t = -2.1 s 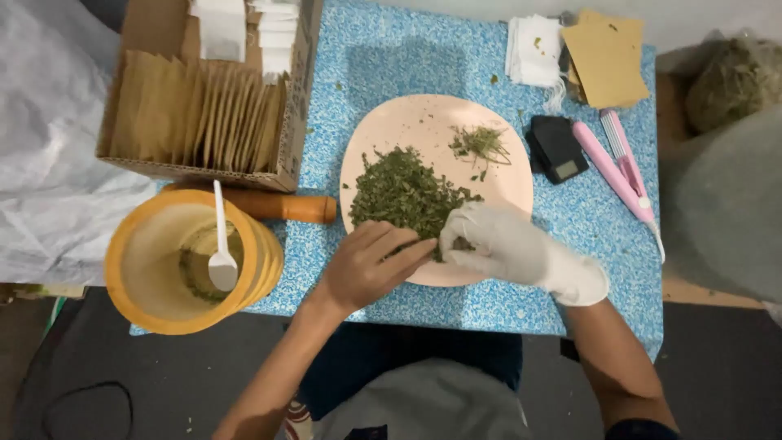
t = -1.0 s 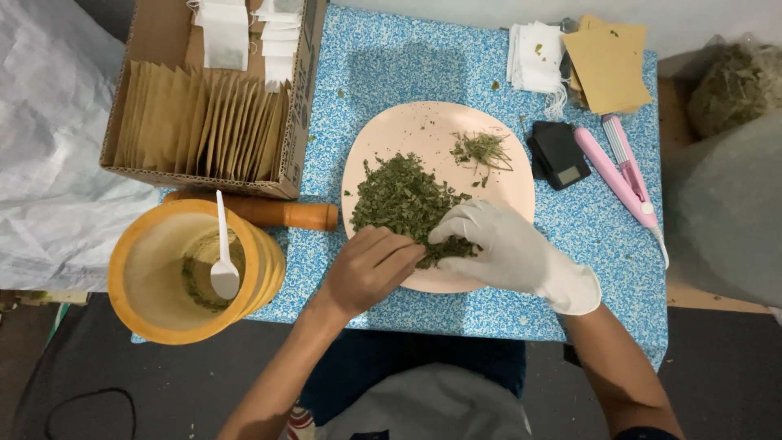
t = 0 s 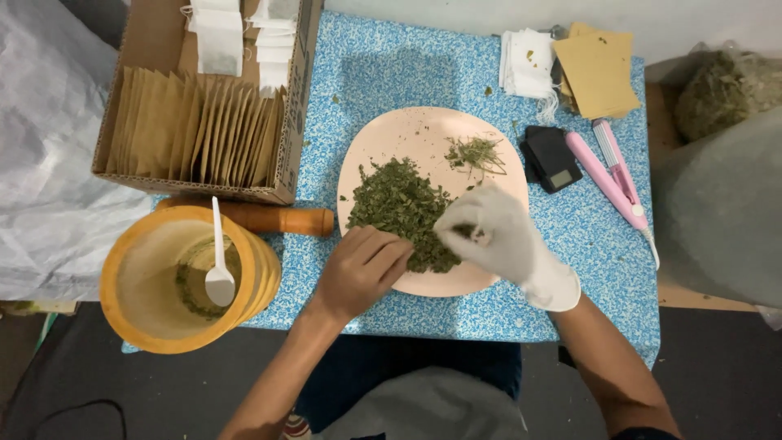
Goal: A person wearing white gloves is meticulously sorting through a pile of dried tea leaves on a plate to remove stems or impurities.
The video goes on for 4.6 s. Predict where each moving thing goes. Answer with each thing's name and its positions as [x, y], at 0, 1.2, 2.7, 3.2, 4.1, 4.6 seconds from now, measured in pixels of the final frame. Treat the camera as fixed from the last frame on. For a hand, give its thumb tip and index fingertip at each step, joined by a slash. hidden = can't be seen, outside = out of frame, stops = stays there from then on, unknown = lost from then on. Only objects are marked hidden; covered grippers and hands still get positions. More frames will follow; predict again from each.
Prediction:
left hand: [416, 252]/[410, 253] [403, 243]/[407, 237] [400, 252]/[395, 260] [399, 249]/[399, 259] [404, 250]/[403, 253] [401, 251]/[398, 259]
right hand: [434, 237]/[433, 233] [418, 259]/[431, 243] [443, 222]/[448, 214] [447, 262]/[452, 246] [443, 243]/[432, 240] [439, 245]/[436, 242]

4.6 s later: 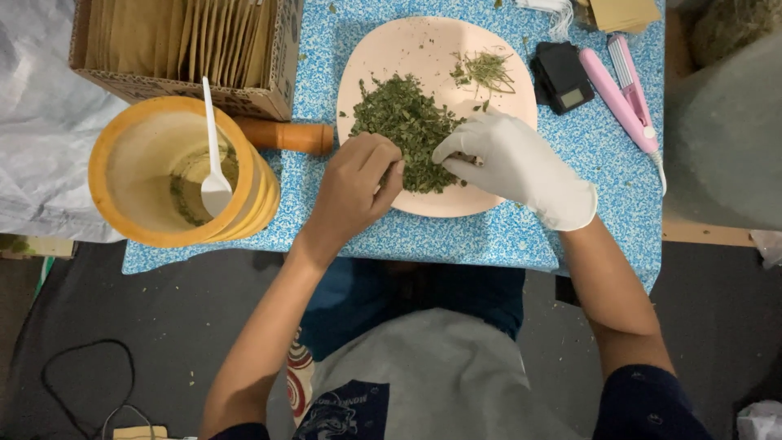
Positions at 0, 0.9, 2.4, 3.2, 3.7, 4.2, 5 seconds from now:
left hand: [405, 160]/[402, 171] [409, 157]/[408, 161] [388, 144]/[396, 140] [345, 136]/[364, 127] [369, 140]/[379, 132] [395, 147]/[395, 146] [396, 147]/[397, 149]
right hand: [443, 163]/[439, 161] [411, 166]/[416, 150] [436, 142]/[435, 140] [390, 144]/[386, 140] [400, 141]/[403, 139] [409, 146]/[412, 141] [418, 140]/[421, 138]

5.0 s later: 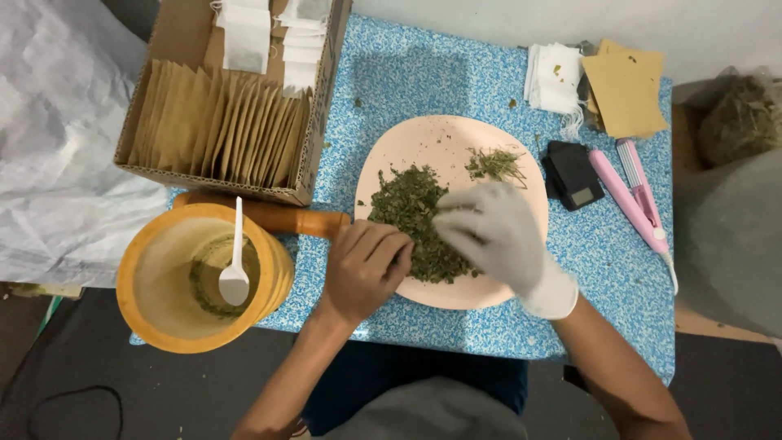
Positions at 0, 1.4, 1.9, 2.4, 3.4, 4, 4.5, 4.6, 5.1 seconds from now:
small dried tea stem: hidden hidden hidden hidden [435, 257] [440, 252] [507, 158] [508, 159] hidden
left hand: [410, 241]/[411, 243] [420, 253]/[419, 243] [424, 254]/[421, 248] [423, 255]/[420, 252] [431, 256]/[425, 262] [430, 257]/[423, 262] [432, 257]/[422, 257] [431, 259]/[419, 258] [421, 247]/[421, 242]
right hand: [431, 228]/[434, 226] [455, 224]/[450, 223] [481, 260]/[491, 254] [470, 267]/[490, 262] [443, 266]/[449, 257] [440, 257]/[446, 250] [507, 161]/[515, 164] [508, 163]/[518, 163] [473, 234]/[475, 229]

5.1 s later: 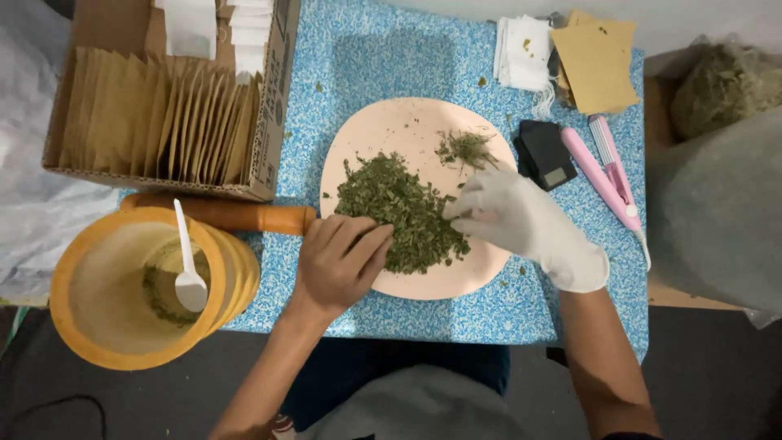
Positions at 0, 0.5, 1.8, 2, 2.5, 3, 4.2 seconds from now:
small dried tea stem: hidden hidden [410, 255] [411, 254] [402, 255] [468, 162] hidden
left hand: [391, 239]/[391, 233] [389, 242]/[394, 231] [403, 251]/[400, 259] [402, 253]/[400, 256] [399, 253]/[399, 259] [403, 257]/[396, 246] [400, 263]/[391, 251]
right hand: [445, 222]/[448, 216] [438, 245]/[448, 231] [411, 257]/[422, 256] [414, 259]/[423, 253] [401, 261]/[410, 252] [467, 167]/[474, 164] [422, 219]/[429, 214]

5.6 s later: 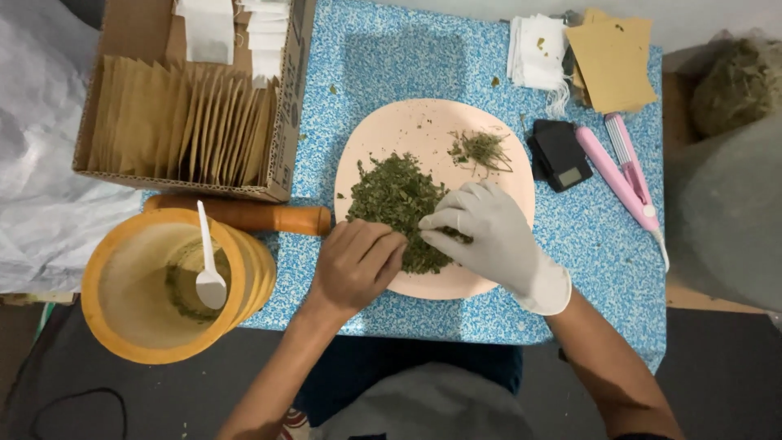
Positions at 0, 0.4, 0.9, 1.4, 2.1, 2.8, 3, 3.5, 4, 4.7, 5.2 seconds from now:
small dried tea stem: [420, 230] [415, 235] [410, 240] [406, 240] [491, 145] hidden hidden hidden hidden hidden hidden
left hand: [409, 244]/[406, 241] [413, 247]/[411, 244] [408, 245]/[409, 245] [409, 246]/[406, 245] [402, 244]/[407, 235] [393, 236]/[400, 230] [393, 238]/[401, 230] [406, 238]/[409, 236] [407, 238]/[405, 241] [412, 246]/[405, 244] [414, 248]/[406, 244]
right hand: [422, 234]/[429, 227] [420, 236]/[426, 230] [427, 236]/[423, 226] [410, 240]/[418, 237] [490, 149]/[501, 146] [433, 207]/[430, 207] [430, 215]/[430, 212] [423, 226]/[426, 219] [414, 237]/[419, 235] [415, 238]/[418, 234] [421, 236]/[417, 234]

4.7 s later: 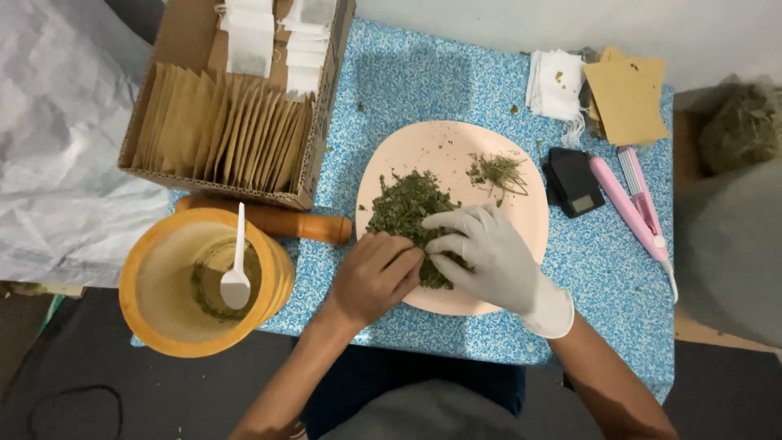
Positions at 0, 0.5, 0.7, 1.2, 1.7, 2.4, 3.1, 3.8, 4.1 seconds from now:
small dried tea stem: [425, 252] [429, 252] [429, 254] [450, 234] [512, 160] hidden hidden hidden hidden
right hand: [431, 253]/[434, 249] [437, 251]/[433, 249] [434, 253]/[435, 253] [453, 232]/[452, 231] [517, 161]/[523, 166] [443, 218]/[448, 220] [432, 239]/[436, 236] [424, 251]/[431, 247] [423, 251]/[429, 242]

